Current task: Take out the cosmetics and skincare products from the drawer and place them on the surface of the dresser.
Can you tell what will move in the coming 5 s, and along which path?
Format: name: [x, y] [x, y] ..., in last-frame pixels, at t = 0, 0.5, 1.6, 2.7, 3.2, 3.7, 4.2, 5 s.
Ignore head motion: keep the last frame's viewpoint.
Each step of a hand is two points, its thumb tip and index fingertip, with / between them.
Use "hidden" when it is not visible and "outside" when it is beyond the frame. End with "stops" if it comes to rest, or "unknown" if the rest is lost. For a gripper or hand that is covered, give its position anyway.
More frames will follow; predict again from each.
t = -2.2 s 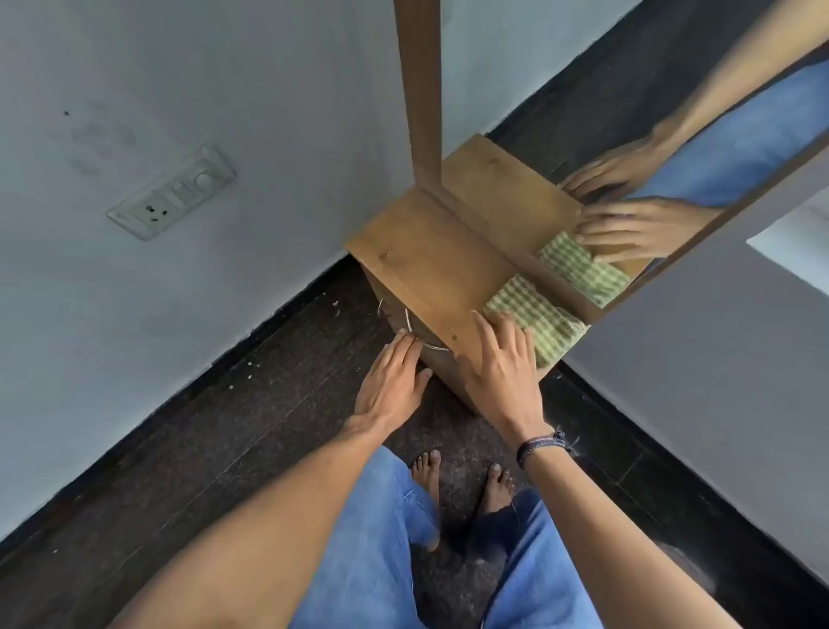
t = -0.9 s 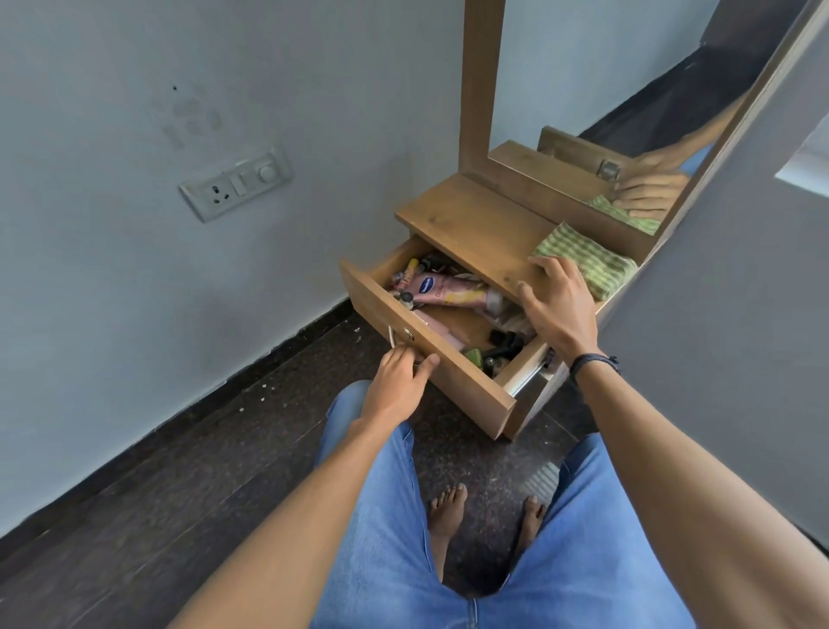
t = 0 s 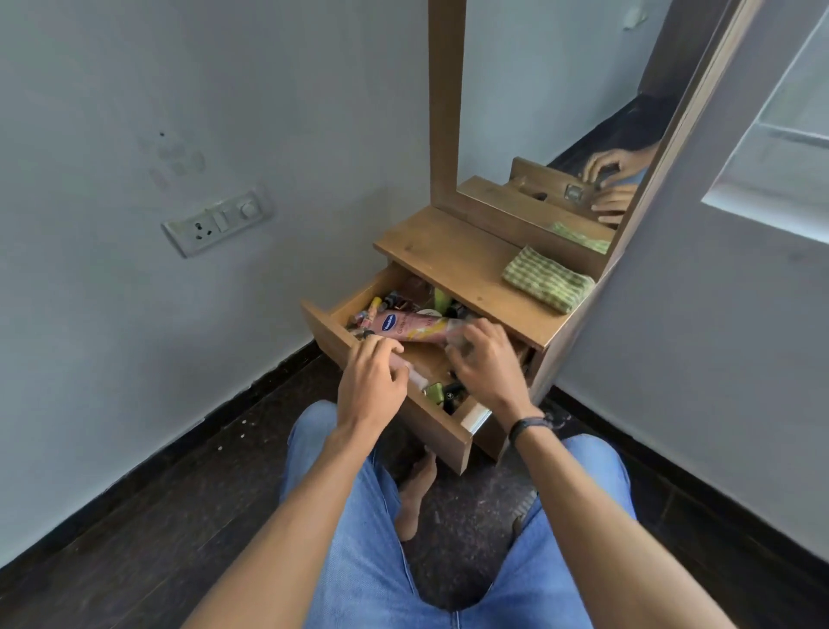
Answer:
clear plastic case: hidden [467, 354] [467, 354] [467, 354] [467, 354] [467, 354] [467, 354] [446, 352]
pink Vaseline tube: [408, 327] [408, 327] [408, 327] [408, 327] [390, 347] [393, 332] [392, 335] [378, 327]
left hand: [401, 366]/[398, 360] [397, 386]/[403, 381] [384, 391]/[397, 375] [388, 391]/[398, 374] [382, 351]/[389, 340] [388, 358]/[384, 342] [384, 366]/[386, 342] [416, 352]/[412, 343]
right hand: [451, 345]/[450, 337] [426, 399]/[431, 393] [406, 421]/[413, 412] [406, 416]/[412, 407] [422, 365]/[423, 364] [426, 358]/[435, 329] [421, 370]/[425, 346] [432, 362]/[448, 338]

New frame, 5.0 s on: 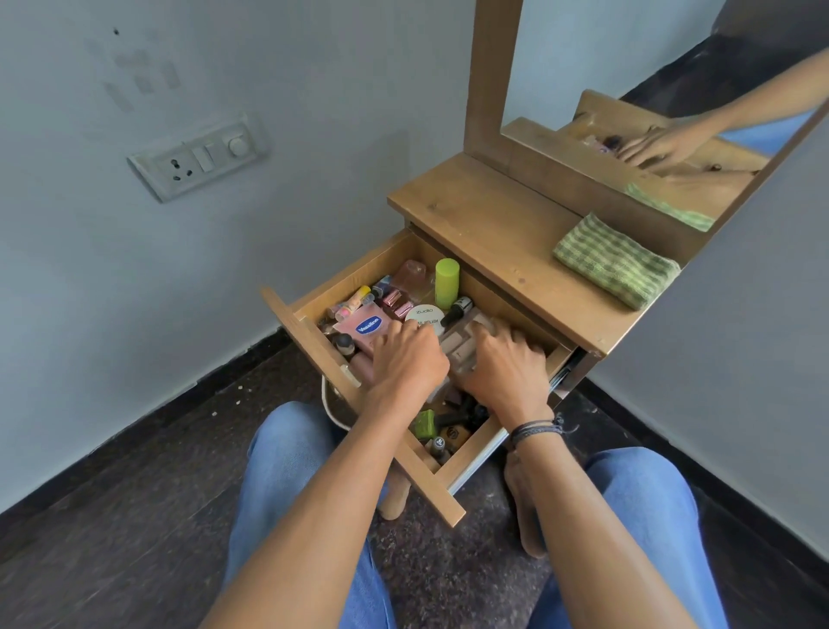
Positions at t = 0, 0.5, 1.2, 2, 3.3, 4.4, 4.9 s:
clear plastic case: [469, 342] [469, 335] [469, 330] [440, 304] [464, 265] [463, 196] [466, 179]
left hand: [433, 343]/[428, 330] [442, 316]/[449, 313] [444, 310]/[438, 312] [388, 291]/[386, 292] [430, 285]/[404, 255] [421, 289]/[413, 261] [422, 289]/[414, 263]
right hand: [452, 357]/[474, 327] [456, 349]/[470, 324] [470, 330]/[471, 325] [484, 310]/[500, 295] [465, 302]/[526, 261] [468, 220]/[488, 211] [463, 198]/[486, 191]

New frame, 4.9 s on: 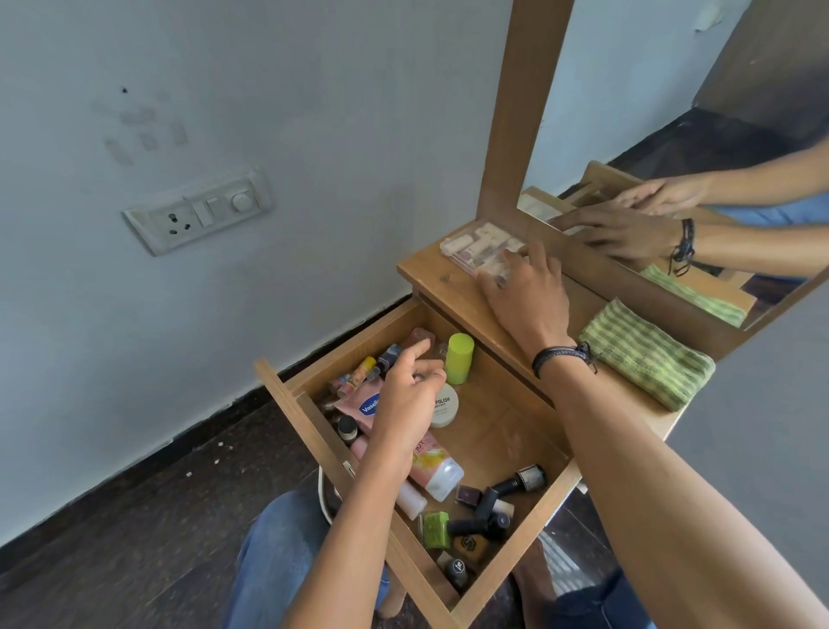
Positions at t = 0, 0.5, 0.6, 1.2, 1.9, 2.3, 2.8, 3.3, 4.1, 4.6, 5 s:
pink Vaseline tube: [412, 441] [412, 441] [412, 441] [420, 412] [504, 242] stops
round white jar: [440, 403] [440, 403] [440, 403] [440, 403] [440, 403] [440, 403] [440, 403] [428, 417] [459, 389] [498, 352] [531, 313]
left hand: [436, 370]/[428, 339] [424, 390]/[421, 361] [415, 406]/[418, 372] [363, 347]/[371, 330] [404, 362]/[408, 349] [408, 364]/[411, 352] [410, 389]/[415, 369] [404, 395]/[410, 372] [454, 384]/[450, 380] [434, 352]/[444, 363] [429, 365]/[434, 368]
right hand: [481, 272]/[504, 264] [493, 378]/[495, 370] [471, 418]/[472, 410] [437, 448]/[452, 398] [529, 266]/[544, 239] [528, 266]/[561, 231] [451, 404]/[454, 390] [420, 436]/[430, 403] [444, 411]/[471, 365] [477, 367]/[514, 338] [513, 324]/[546, 305]

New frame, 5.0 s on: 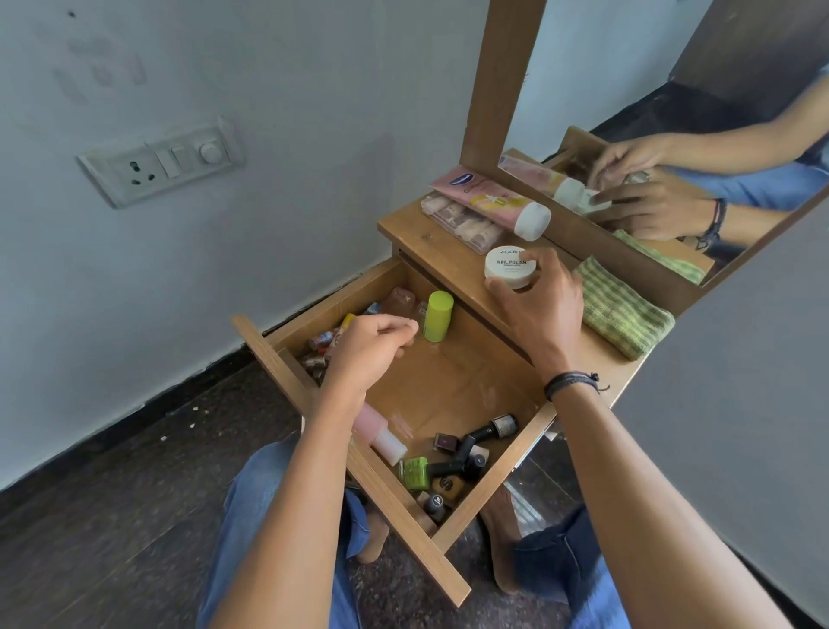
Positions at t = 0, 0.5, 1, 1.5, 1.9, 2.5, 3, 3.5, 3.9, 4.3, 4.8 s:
round white jar: [510, 267] [516, 257] [508, 250] stops
lime green bottle: [438, 316] [438, 316] [438, 316] [434, 308] [433, 325] [525, 260] stops
clear perfume bottle: hidden [409, 323] [409, 323] [409, 323] [409, 323] [409, 323] [409, 323] [409, 323] [406, 326] [404, 326] [416, 340]
left hand: [410, 320]/[415, 323] [399, 368]/[395, 347] [389, 367]/[394, 342] [403, 370]/[392, 335] [393, 376]/[395, 349] [417, 381]/[401, 343] [424, 384]/[405, 349] [407, 376]/[399, 347] [385, 360]/[396, 327] [386, 358]/[396, 328] [381, 352]/[392, 325]
right hand: [493, 280]/[525, 263] [524, 280]/[527, 258] [442, 336]/[452, 324] [423, 320]/[444, 331] [419, 337]/[445, 340] [507, 276]/[532, 283] [510, 277]/[531, 272] [438, 334]/[431, 321] [424, 339]/[401, 319] [423, 322]/[411, 308] [432, 334]/[413, 330]

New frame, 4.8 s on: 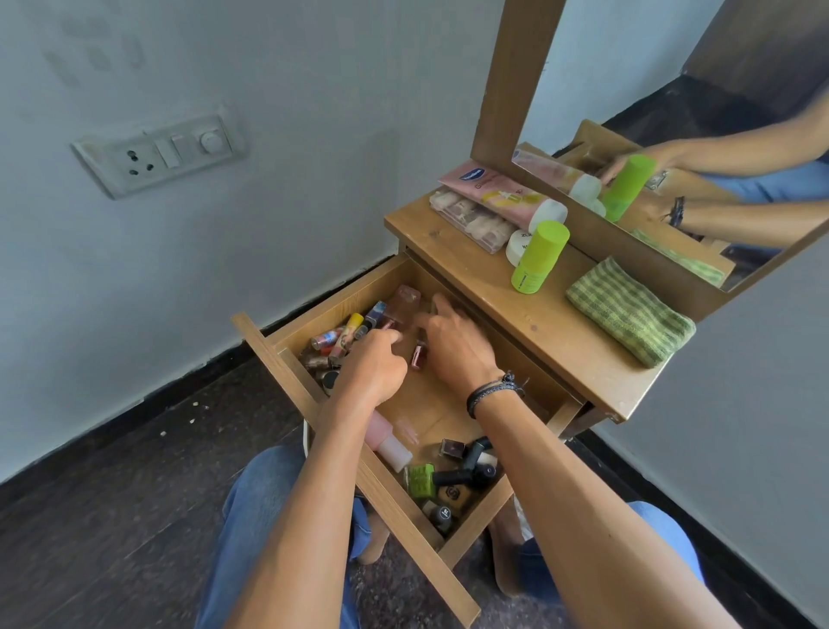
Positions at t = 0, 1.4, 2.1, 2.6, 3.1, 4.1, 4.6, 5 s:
clear perfume bottle: [422, 342] [446, 310] [465, 223] stops
pink perfume bottle: [400, 307] [400, 307] [400, 307] [400, 307] [400, 307] [388, 317] [424, 335] [420, 336]
left hand: [387, 355]/[398, 326] [385, 327]/[410, 310] [390, 330]/[412, 313] [395, 334]/[414, 314] [370, 333]/[395, 310] [367, 300]/[377, 291] [424, 334]/[430, 311] [422, 339]/[424, 314]
right hand: [440, 336]/[420, 331] [453, 322]/[461, 283] [460, 230]/[472, 227] [464, 253]/[486, 222] [428, 353]/[407, 326] [408, 322]/[407, 312] [424, 359]/[418, 325] [517, 290]/[524, 281]

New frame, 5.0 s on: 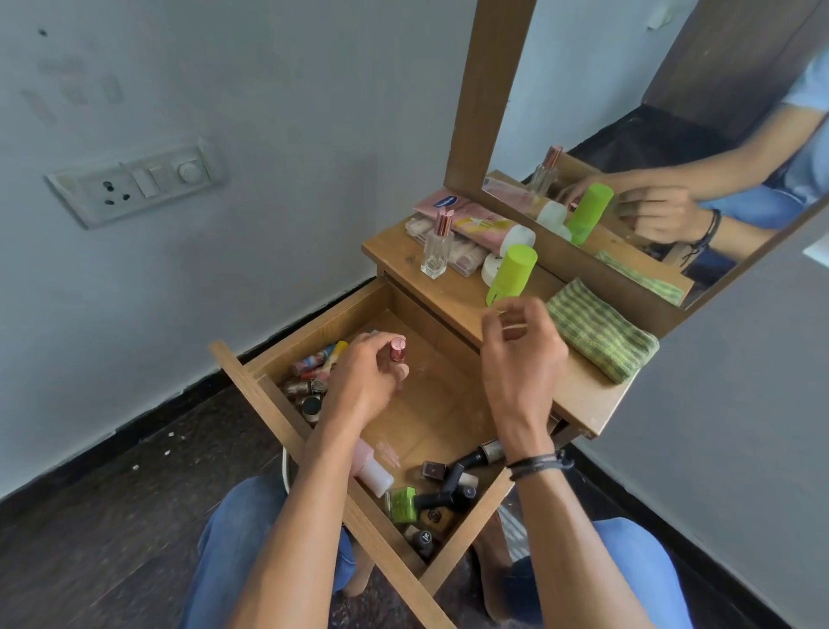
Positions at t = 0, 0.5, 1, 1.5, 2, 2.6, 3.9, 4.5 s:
lime green bottle: [510, 276] [526, 275] [556, 257] stops
clear perfume bottle: [438, 245] [438, 245] [438, 245] [438, 245] [438, 245] [438, 245] [479, 263] [481, 257]
pink perfume bottle: [395, 361] [396, 362] [396, 360] [397, 363] [403, 353] [442, 307] [497, 272] [496, 267]
left hand: [399, 361]/[401, 337] [404, 367]/[398, 335] [406, 371]/[399, 337] [394, 378]/[395, 340] [406, 361]/[402, 330] [402, 337]/[397, 297] [474, 290]/[480, 265] [445, 288]/[446, 251]
right hand: [489, 313]/[494, 304] [506, 288]/[528, 289] [541, 275]/[554, 278] [523, 299]/[524, 287] [411, 382]/[422, 340] [424, 333]/[449, 309] [482, 296]/[498, 280] [487, 293]/[513, 281]

